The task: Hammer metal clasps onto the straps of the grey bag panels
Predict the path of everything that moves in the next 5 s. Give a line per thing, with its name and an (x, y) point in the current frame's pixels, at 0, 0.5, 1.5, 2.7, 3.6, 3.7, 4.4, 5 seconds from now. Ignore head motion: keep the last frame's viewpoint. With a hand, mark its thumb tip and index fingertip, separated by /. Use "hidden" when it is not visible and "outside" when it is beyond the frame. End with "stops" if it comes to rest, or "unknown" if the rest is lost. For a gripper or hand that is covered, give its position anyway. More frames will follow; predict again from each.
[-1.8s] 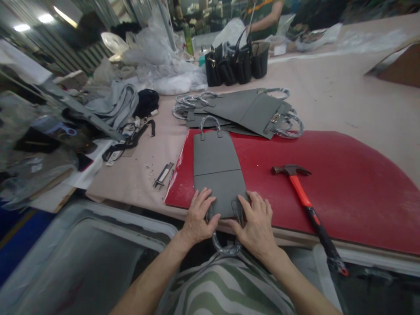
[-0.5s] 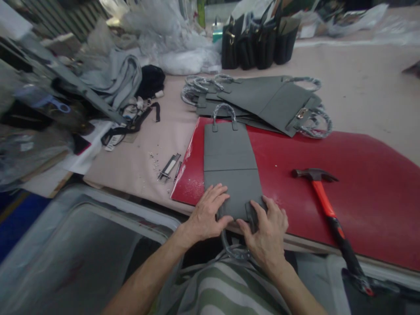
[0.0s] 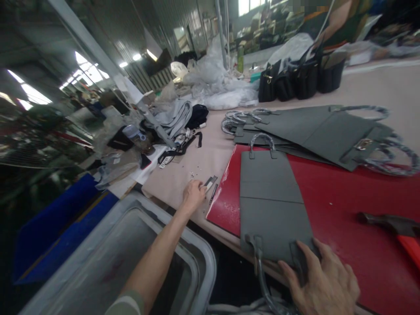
long dark metal punch: (204, 186) (206, 184) hidden (229, 212) (252, 221) (252, 220) (247, 221) (247, 223)
right hand: (288, 258)/(298, 243) (287, 260)/(299, 244) (285, 261)/(297, 245) (302, 274)/(316, 255) (279, 269)/(270, 254) (271, 253)/(265, 244) (268, 248)/(263, 235) (267, 246)/(261, 233)

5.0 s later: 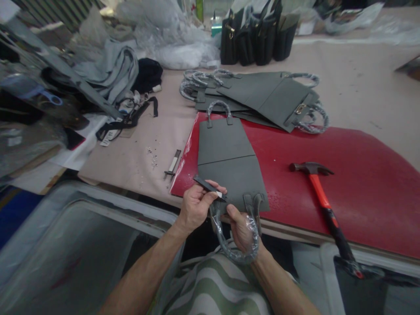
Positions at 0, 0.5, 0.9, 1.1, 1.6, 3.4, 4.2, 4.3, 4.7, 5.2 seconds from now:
orange and black claw hammer: (324, 205) (324, 205) (324, 205) (324, 205) (324, 205) hidden (304, 208) stops
long dark metal punch: (210, 187) (209, 188) (210, 189) (214, 186) (217, 192) (223, 194) (221, 198) (220, 198) (218, 205) (219, 209)
left hand: (218, 190)/(217, 186) (215, 191)/(216, 187) (216, 194)/(219, 190) (218, 191)/(221, 187) (221, 196)/(226, 193) (225, 199)/(228, 197) (225, 201)/(227, 198) (224, 200)/(227, 198) (223, 204)/(226, 201) (222, 206)/(227, 201)
right hand: (228, 203)/(224, 193) (222, 207)/(224, 206) (223, 204)/(221, 210) (224, 202)/(219, 208) (228, 216)/(225, 215) unknown

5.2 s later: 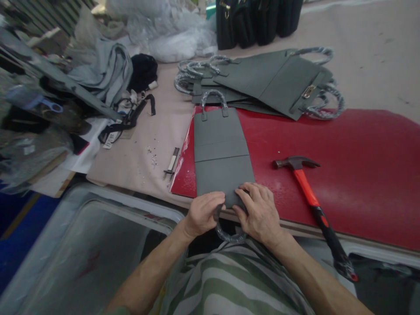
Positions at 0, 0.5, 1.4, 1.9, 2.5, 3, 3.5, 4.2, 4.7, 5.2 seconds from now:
orange and black claw hammer: (314, 203) (314, 203) (314, 203) (321, 218) (376, 265) (327, 220) (314, 198) stops
long dark metal punch: (217, 208) (218, 195) (225, 194) (226, 195) (228, 195) (227, 194) (229, 196) (155, 160) (164, 155) hidden
left hand: (221, 204)/(225, 200) (223, 196)/(227, 193) (228, 197)/(231, 194) (229, 197)/(232, 194) (229, 197)/(232, 195) (230, 197)/(233, 196) (232, 199)/(233, 196) (160, 167)/(159, 166) (173, 161)/(172, 161) (171, 161)/(172, 157)
right hand: (236, 205)/(235, 192) (236, 204)/(236, 192) (306, 197)/(311, 187) (312, 197)/(317, 205) (319, 249)/(322, 261) (299, 224)/(312, 238) (269, 194)/(270, 180) (238, 206)/(236, 187) (239, 202)/(238, 185) (239, 202)/(238, 185)

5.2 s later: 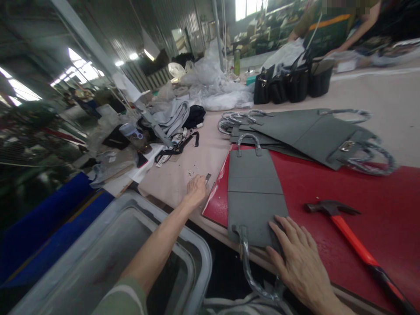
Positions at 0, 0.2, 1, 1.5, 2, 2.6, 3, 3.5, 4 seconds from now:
orange and black claw hammer: (363, 255) (363, 255) (363, 255) (363, 255) (363, 255) (363, 255) (363, 255) (365, 287) (388, 304)
short metal punch: hidden hidden (205, 183) (255, 218) (256, 221) (254, 226) (256, 228) (256, 225) (260, 230)
left hand: (206, 187)/(207, 183) (210, 190)/(210, 191) (209, 186)/(207, 186) (259, 219)/(254, 217) (255, 222)/(257, 224) (254, 226)/(258, 228) (256, 229)/(261, 231) (256, 227)/(261, 230) (259, 231)/(263, 235)
right hand: (272, 243)/(270, 225) (272, 243)/(271, 225) (270, 246)/(269, 225) (270, 247)/(268, 225) (270, 247)/(268, 225) (270, 247)/(269, 226) (305, 245)/(305, 228) (345, 265)/(352, 268) (346, 269)/(354, 287)

